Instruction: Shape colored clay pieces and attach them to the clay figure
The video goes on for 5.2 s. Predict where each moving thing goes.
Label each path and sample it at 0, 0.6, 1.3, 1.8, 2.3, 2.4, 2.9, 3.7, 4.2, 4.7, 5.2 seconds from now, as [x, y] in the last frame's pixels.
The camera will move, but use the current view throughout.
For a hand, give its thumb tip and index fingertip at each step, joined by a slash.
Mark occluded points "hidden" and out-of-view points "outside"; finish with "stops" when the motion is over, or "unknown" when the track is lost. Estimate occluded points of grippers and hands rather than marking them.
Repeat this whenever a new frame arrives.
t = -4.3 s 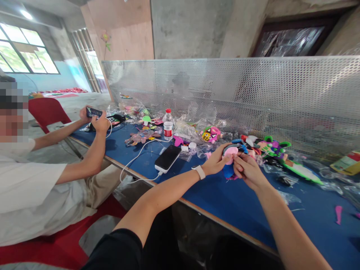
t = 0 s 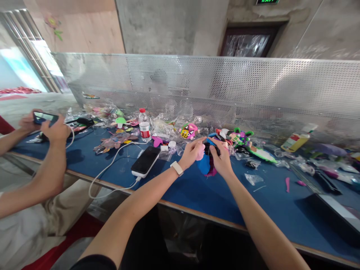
blue and pink clay figure on wire mesh: [206, 158] [206, 159] [205, 158] [206, 159] [208, 155] [207, 153] [206, 147] [206, 146] [205, 150] [201, 144] [203, 144]
left hand: [202, 139]/[206, 139] [204, 141]/[207, 141] [202, 139]/[207, 139] [199, 138]/[207, 139] [198, 139]/[204, 142] [197, 138]/[202, 140] [198, 140]/[200, 134] [200, 141]/[202, 135] [201, 142]/[203, 136] [189, 135]/[193, 132] [194, 138]/[197, 133]
right hand: [210, 145]/[207, 138] [208, 146]/[205, 139] [208, 145]/[205, 138] [209, 145]/[206, 139] [210, 145]/[216, 135] [209, 146]/[214, 141] [200, 150]/[201, 148] [205, 148]/[204, 149] [204, 152]/[204, 153] [206, 148]/[207, 146] [203, 147]/[202, 147]

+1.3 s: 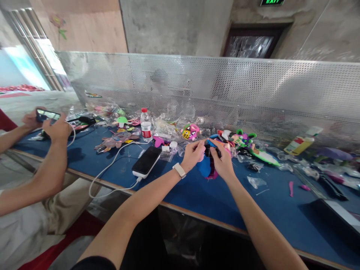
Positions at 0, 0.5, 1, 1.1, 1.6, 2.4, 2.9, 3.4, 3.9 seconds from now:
blue and pink clay figure on wire mesh: [208, 160] [208, 161] [210, 156] [209, 154] [208, 148] [208, 148] [208, 151] [203, 145] [206, 145]
left hand: [205, 140]/[209, 140] [201, 139]/[210, 140] [200, 140]/[206, 143] [200, 139]/[205, 141] [200, 141]/[203, 135] [202, 142]/[205, 136] [204, 143]/[205, 137] [191, 136]/[195, 133] [197, 139]/[200, 134]
right hand: [211, 146]/[208, 139] [212, 146]/[208, 140] [212, 146]/[219, 136] [211, 147]/[216, 142] [202, 151]/[203, 149] [207, 149]/[206, 150] [206, 153]/[206, 154] [208, 149]/[209, 147] [205, 148]/[204, 148]

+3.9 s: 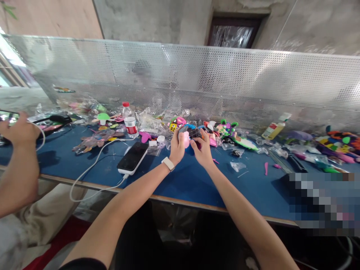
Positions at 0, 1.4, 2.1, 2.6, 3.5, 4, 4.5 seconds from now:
left hand: [181, 132]/[184, 127] [180, 132]/[184, 127] [181, 132]/[187, 127] [181, 131]/[185, 129] [180, 131]/[185, 126] [193, 139]/[188, 124] [189, 134]/[187, 125]
right hand: [191, 140]/[190, 141] [193, 139]/[189, 141] [190, 140]/[190, 142] [185, 143]/[189, 143] [186, 143]/[191, 147] [197, 136]/[194, 141] [192, 140]/[192, 141]

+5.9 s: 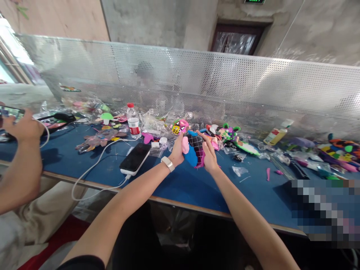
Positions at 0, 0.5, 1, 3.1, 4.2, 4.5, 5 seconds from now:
blue and pink clay figure on wire mesh: [193, 149] [194, 148] [194, 148] [197, 169] stops
right hand: [203, 142]/[198, 132] [209, 140]/[200, 132] [208, 140]/[200, 131] [200, 149]/[201, 152] [190, 152]/[193, 149] [190, 151]/[192, 148] [190, 154]/[191, 151]

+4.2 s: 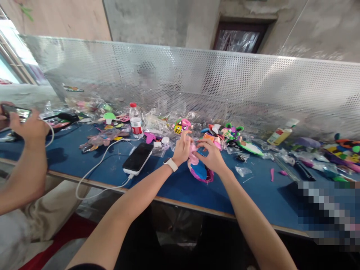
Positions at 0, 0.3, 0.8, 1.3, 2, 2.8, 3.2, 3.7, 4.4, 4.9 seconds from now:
lump of light pink clay: [191, 146] [192, 146] [192, 146] [194, 145] [197, 148] [194, 146] [200, 141] [202, 140] [196, 135] [197, 141]
left hand: [188, 136]/[192, 133] [190, 137]/[193, 134] [190, 135]/[194, 136] [192, 133]/[192, 139] [195, 138]/[198, 143] [195, 135]/[197, 135] [196, 137]/[193, 140] [197, 138]/[195, 140] [191, 132]/[189, 136] [200, 142]/[196, 140]
right hand: [193, 152]/[196, 149] [193, 151]/[194, 148] [193, 154]/[193, 151] [194, 153]/[194, 146] [192, 155]/[190, 148] [188, 153]/[186, 145] [196, 147]/[197, 137] [198, 146]/[198, 136] [203, 143]/[200, 137] [202, 144]/[201, 142]

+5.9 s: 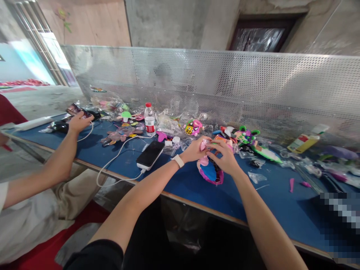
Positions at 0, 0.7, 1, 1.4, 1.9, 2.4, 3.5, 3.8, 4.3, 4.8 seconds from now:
lump of light pink clay: [204, 146] [202, 145] [202, 146] [205, 149] [209, 138] [211, 141] [214, 137] [215, 141] [211, 146] [211, 146]
left hand: [208, 151]/[212, 141] [209, 152]/[211, 137] [209, 154]/[211, 136] [208, 157]/[215, 140] [209, 140]/[205, 134] [208, 138]/[211, 137] [209, 143]/[211, 138] [208, 143]/[213, 141] stops
right hand: [207, 152]/[205, 146] [208, 151]/[205, 146] [206, 153]/[202, 146] [202, 153]/[200, 152] [214, 143]/[211, 142] [216, 142]/[214, 142] [215, 146]/[217, 140] [215, 146]/[217, 138] [212, 149]/[217, 145] [212, 148]/[218, 145]

